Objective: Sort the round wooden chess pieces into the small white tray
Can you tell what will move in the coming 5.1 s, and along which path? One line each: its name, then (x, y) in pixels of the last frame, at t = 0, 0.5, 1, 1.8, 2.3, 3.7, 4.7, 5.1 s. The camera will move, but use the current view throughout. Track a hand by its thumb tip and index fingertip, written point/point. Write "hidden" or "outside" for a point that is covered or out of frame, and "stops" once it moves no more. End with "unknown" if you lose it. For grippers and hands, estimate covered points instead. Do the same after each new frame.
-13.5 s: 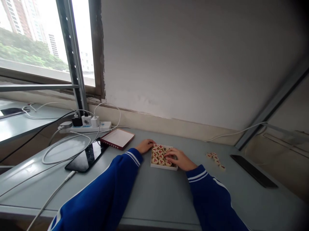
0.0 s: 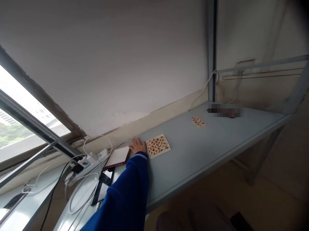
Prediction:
round wooden chess piece with red character: hidden hidden hidden (150, 141) (158, 136) (183, 124) hidden hidden
left hand: (143, 142)/(138, 137) (143, 142)/(137, 138) (144, 139)/(146, 139) (147, 142)/(150, 142) stops

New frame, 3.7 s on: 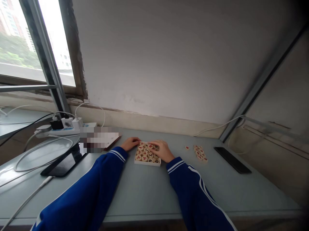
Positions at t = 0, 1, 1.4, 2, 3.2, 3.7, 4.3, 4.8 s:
round wooden chess piece: hidden hidden (150, 158) (171, 152) hidden hidden hidden hidden
round wooden chess piece: hidden hidden hidden hidden (156, 150) (174, 152) hidden hidden
right hand: (150, 150)/(148, 144) (142, 160)/(140, 158) (148, 158)/(144, 155) (170, 148)/(168, 147) (156, 150)/(156, 147) (176, 150)/(174, 149) (155, 147)/(149, 142) (152, 140)/(151, 138)

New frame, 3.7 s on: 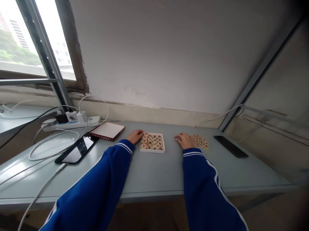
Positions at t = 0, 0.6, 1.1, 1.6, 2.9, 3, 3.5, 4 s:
right hand: (179, 138)/(177, 137) (159, 135)/(153, 131) (156, 129)/(155, 127) (181, 130)/(181, 127) (183, 133)/(180, 133) (169, 134)/(165, 132) (162, 135)/(160, 134) (169, 135)/(166, 133)

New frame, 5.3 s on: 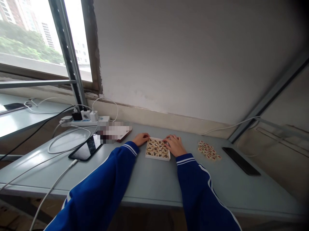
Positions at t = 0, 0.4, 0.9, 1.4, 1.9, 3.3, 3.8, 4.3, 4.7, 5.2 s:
round wooden chess piece: (163, 142) (164, 143) (178, 142) hidden hidden hidden hidden hidden hidden hidden
round wooden chess piece: hidden hidden hidden hidden hidden (165, 155) (164, 155) (176, 147) hidden hidden
right hand: (165, 144)/(163, 142) (164, 144)/(165, 142) (179, 141)/(177, 140) (171, 142)/(169, 141) (163, 149)/(162, 145) (201, 144)/(202, 144) (164, 157)/(164, 153) (176, 145)/(176, 145) (183, 147)/(183, 147) (166, 148)/(167, 150)

